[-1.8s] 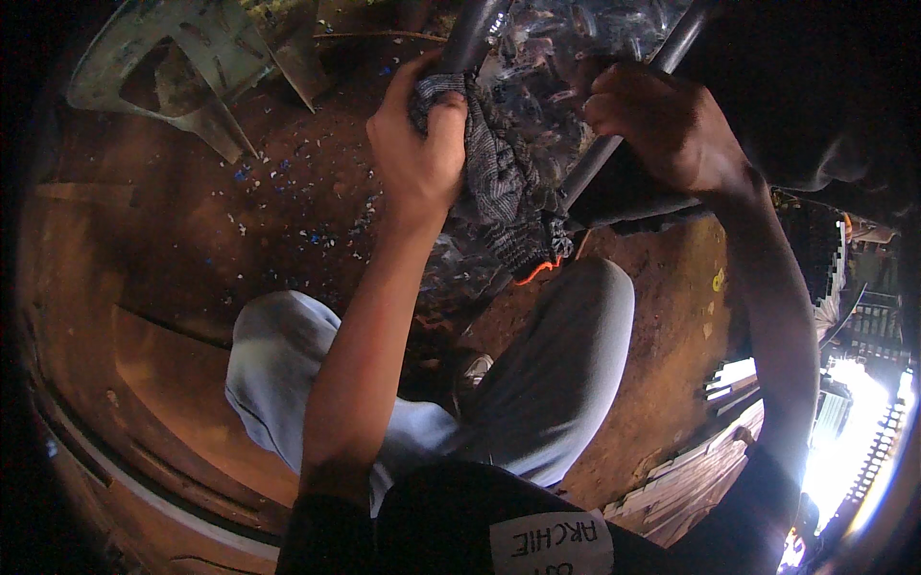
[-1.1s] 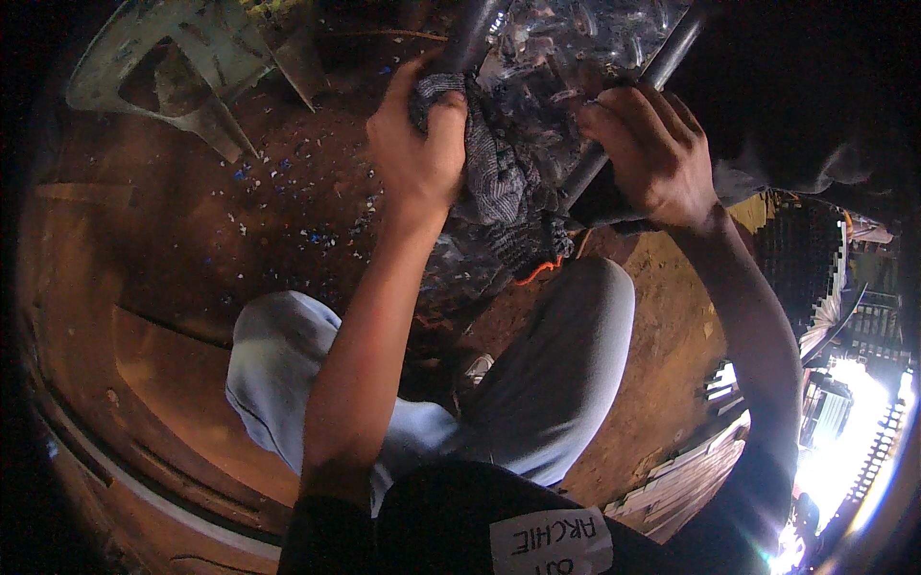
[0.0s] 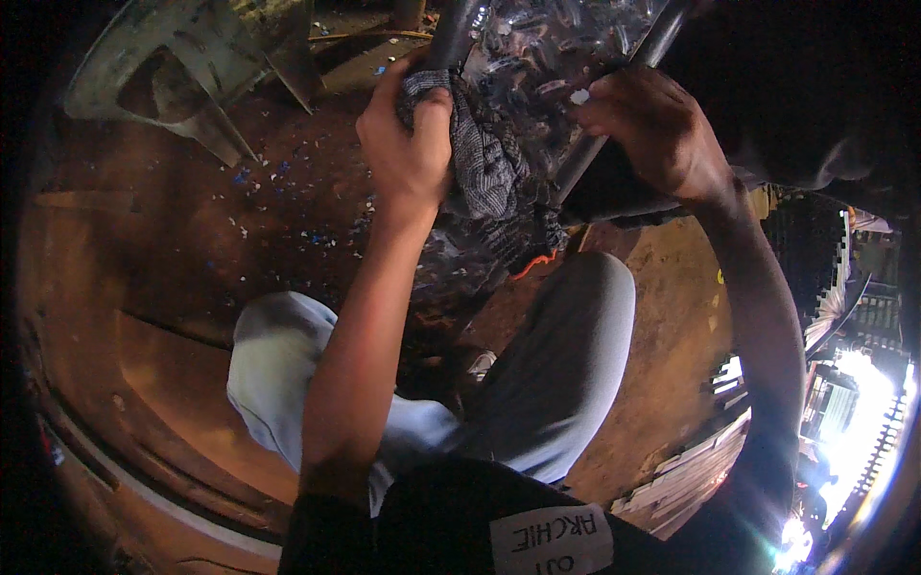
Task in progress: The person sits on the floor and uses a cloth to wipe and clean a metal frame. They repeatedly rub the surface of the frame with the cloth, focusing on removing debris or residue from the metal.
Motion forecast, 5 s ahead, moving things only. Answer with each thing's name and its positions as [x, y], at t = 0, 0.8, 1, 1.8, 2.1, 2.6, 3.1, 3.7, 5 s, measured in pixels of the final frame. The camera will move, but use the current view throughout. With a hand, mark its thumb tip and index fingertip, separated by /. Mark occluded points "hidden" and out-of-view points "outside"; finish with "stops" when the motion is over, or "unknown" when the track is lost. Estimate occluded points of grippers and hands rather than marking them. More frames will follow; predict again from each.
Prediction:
right hand: [612, 139]/[586, 112] [613, 128]/[594, 110] [620, 129]/[603, 114] [594, 145]/[584, 110] [590, 140]/[587, 113] [592, 145]/[592, 118] [592, 159]/[583, 125] [593, 139]/[593, 119] [594, 151]/[586, 122]

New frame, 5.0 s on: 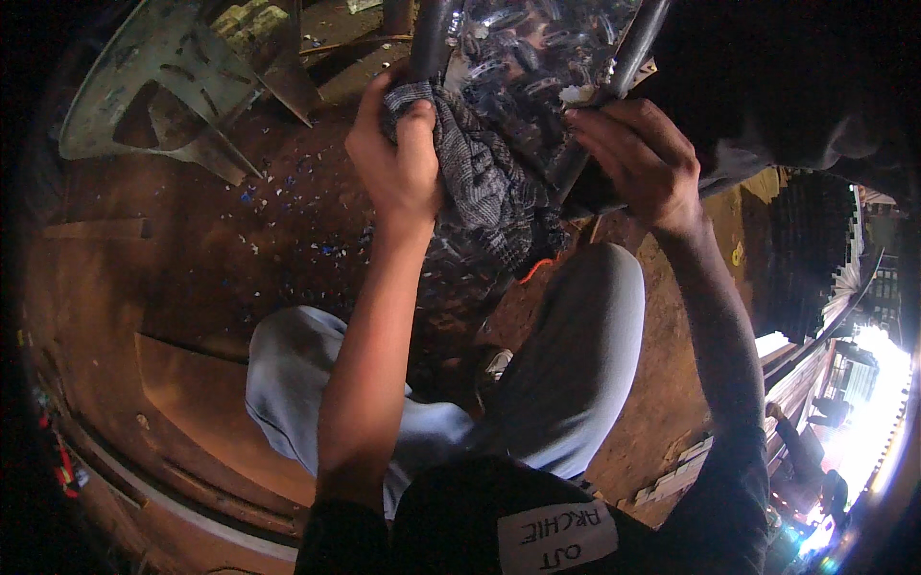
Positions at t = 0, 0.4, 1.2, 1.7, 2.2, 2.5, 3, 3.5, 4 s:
left hand: [416, 100]/[408, 72] [416, 101]/[412, 70] [416, 102]/[407, 75] [416, 105]/[407, 76] [420, 107]/[412, 71] [425, 101]/[415, 68] [439, 94]/[420, 64] stops
right hand: [592, 146]/[579, 118] [590, 137]/[566, 108] [573, 128]/[604, 119] [571, 131]/[603, 121] [575, 138]/[589, 131] [571, 135]/[584, 137] [566, 127]/[593, 128] [583, 138]/[606, 130] [576, 132]/[593, 135]

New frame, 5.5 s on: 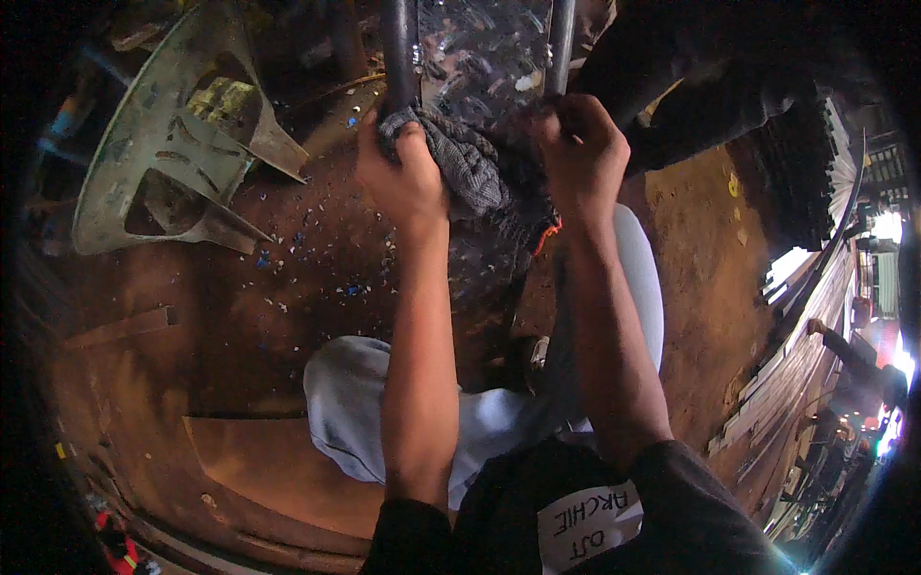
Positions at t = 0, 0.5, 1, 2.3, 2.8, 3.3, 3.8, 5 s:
right hand: [545, 111]/[552, 105] [551, 109]/[541, 94] [546, 119]/[539, 102] [539, 120]/[539, 98] [543, 121]/[541, 100] [554, 115]/[535, 93] [553, 105]/[531, 90] [556, 80]/[545, 55]

